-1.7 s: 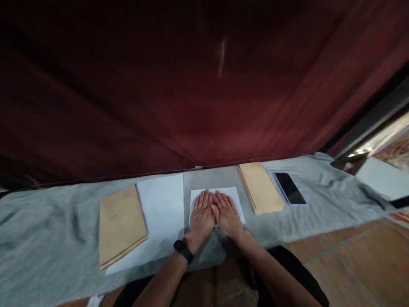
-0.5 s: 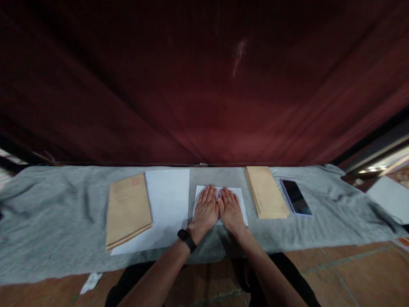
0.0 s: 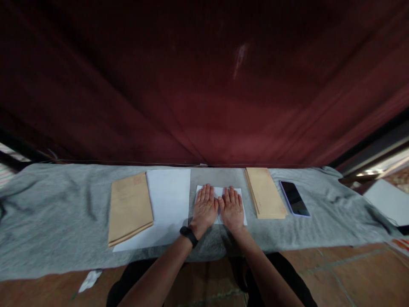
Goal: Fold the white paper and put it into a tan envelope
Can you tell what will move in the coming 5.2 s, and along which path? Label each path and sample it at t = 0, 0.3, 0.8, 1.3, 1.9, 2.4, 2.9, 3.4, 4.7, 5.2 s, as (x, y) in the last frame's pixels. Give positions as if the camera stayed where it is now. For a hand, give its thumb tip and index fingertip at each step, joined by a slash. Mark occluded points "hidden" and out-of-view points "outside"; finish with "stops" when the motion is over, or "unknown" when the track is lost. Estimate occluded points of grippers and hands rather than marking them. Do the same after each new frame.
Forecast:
folded white paper: (220, 206) (219, 206) (220, 204) (220, 205) (220, 205) (220, 204) (220, 204) (220, 205) (225, 190) (213, 194)
left hand: (214, 201)/(212, 189) (211, 201)/(206, 187) (214, 222)/(215, 204) (215, 225)/(207, 206) (221, 242)/(217, 220) (224, 230)/(227, 214) (225, 206)/(225, 194) (228, 220)/(227, 204) (212, 205)/(214, 187) (209, 195)/(207, 190)
right hand: (220, 200)/(226, 189) (226, 201)/(233, 190) (218, 219)/(219, 205) (233, 220)/(237, 205) (227, 233)/(230, 215) (229, 223)/(226, 212) (227, 227)/(225, 213) (238, 213)/(235, 206) (247, 190)/(235, 192) (238, 196)/(240, 194)

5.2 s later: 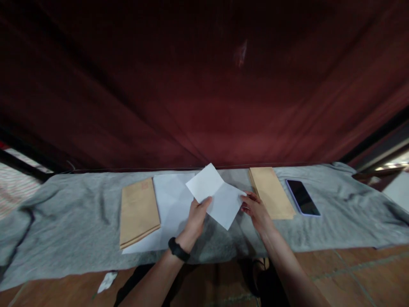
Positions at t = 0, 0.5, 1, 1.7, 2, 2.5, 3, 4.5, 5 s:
folded white paper: (216, 196) (220, 200) (227, 208) stops
left hand: (212, 197)/(210, 192) (201, 193)/(200, 192) (206, 207)/(205, 209) (203, 211)/(204, 198) (204, 213)/(206, 205) (228, 207)/(225, 196) (226, 206)/(221, 194) (219, 215)/(218, 200) (217, 213)/(214, 199)
right hand: (242, 197)/(244, 195) (246, 195)/(246, 196) (246, 192)/(251, 180) (223, 211)/(223, 199) (223, 211)/(223, 199) (226, 213)/(223, 199) (225, 208)/(224, 195) (229, 214)/(231, 200) (229, 213)/(229, 202)

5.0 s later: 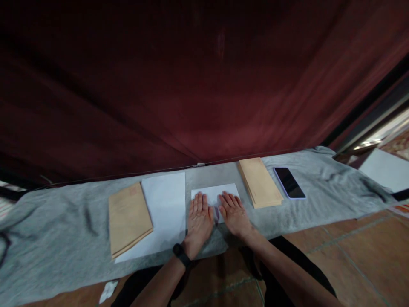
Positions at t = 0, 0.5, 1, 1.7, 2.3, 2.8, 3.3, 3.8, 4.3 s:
left hand: (209, 208)/(205, 195) (210, 202)/(209, 190) (208, 202)/(203, 189) (211, 203)/(204, 190) (214, 209)/(214, 194) (215, 209)/(216, 195) (215, 209)/(216, 195) (221, 214)/(220, 200) (230, 225)/(228, 210)
right hand: (221, 206)/(220, 196) (214, 199)/(213, 189) (218, 199)/(220, 188) (223, 200)/(227, 188) (219, 202)/(218, 191) (232, 192)/(235, 183) (233, 192)/(231, 192) (234, 193)/(234, 198) (235, 193)/(234, 195)

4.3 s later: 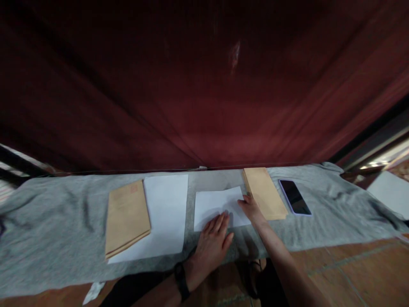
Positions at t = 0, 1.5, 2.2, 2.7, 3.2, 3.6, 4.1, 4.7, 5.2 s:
folded white paper: (221, 208) (219, 210) (220, 209) (221, 210) (221, 210) (221, 212) (216, 208) (219, 208) (217, 217)
left hand: (231, 236)/(230, 220) (207, 212)/(204, 195) (214, 226)/(211, 207) (204, 208)/(201, 194) (203, 202)/(203, 190) (204, 201)/(203, 198) (197, 200)/(195, 202) (195, 213)/(198, 207) (203, 235)/(210, 230)
right hand: (238, 202)/(236, 205) (226, 208)/(230, 195) (226, 222)/(227, 206) (221, 229)/(221, 211) (209, 240)/(206, 224) (208, 240)/(203, 228) (214, 232)/(207, 217) (240, 223)/(221, 213) (231, 238)/(223, 232)

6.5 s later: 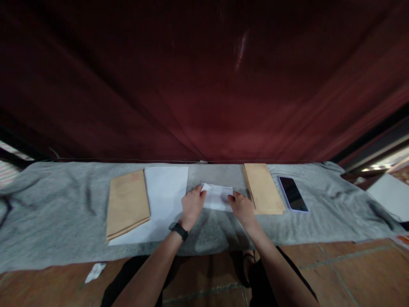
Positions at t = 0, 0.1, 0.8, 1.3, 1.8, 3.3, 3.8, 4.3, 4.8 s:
left hand: (204, 192)/(201, 193) (204, 191)/(201, 192) (201, 192)/(200, 192) (201, 191)/(200, 189) (201, 191)/(200, 190) (220, 198)/(219, 188) (215, 198)/(214, 186) (212, 197)/(206, 185) (210, 198)/(207, 185)
right hand: (230, 197)/(234, 199) (230, 196)/(234, 198) (231, 195)/(235, 196) (214, 202)/(215, 190) (215, 203)/(217, 191) (219, 204)/(217, 191) (224, 199)/(226, 188) (225, 201)/(229, 188) (217, 211)/(220, 195)

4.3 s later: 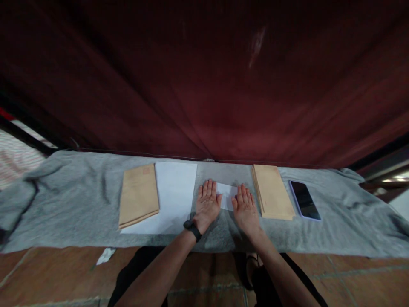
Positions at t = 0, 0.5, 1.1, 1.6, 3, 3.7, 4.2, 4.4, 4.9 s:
folded white paper: (225, 196) (224, 196) (224, 195) (224, 196) (224, 182) (226, 195) stops
left hand: (219, 196)/(215, 183) (218, 196)/(215, 183) (223, 200)/(223, 186) (220, 203)/(217, 189) (220, 186)/(223, 186) (212, 192)/(211, 189) (212, 198)/(212, 197) (210, 197)/(211, 195) (211, 198)/(213, 194)
right hand: (233, 201)/(238, 188) (224, 210)/(228, 195) (232, 208)/(236, 194) (236, 206)/(240, 194) (241, 188)/(239, 187) (240, 193)/(238, 188) (224, 202)/(221, 191) (214, 211)/(216, 196) (225, 207)/(226, 194)

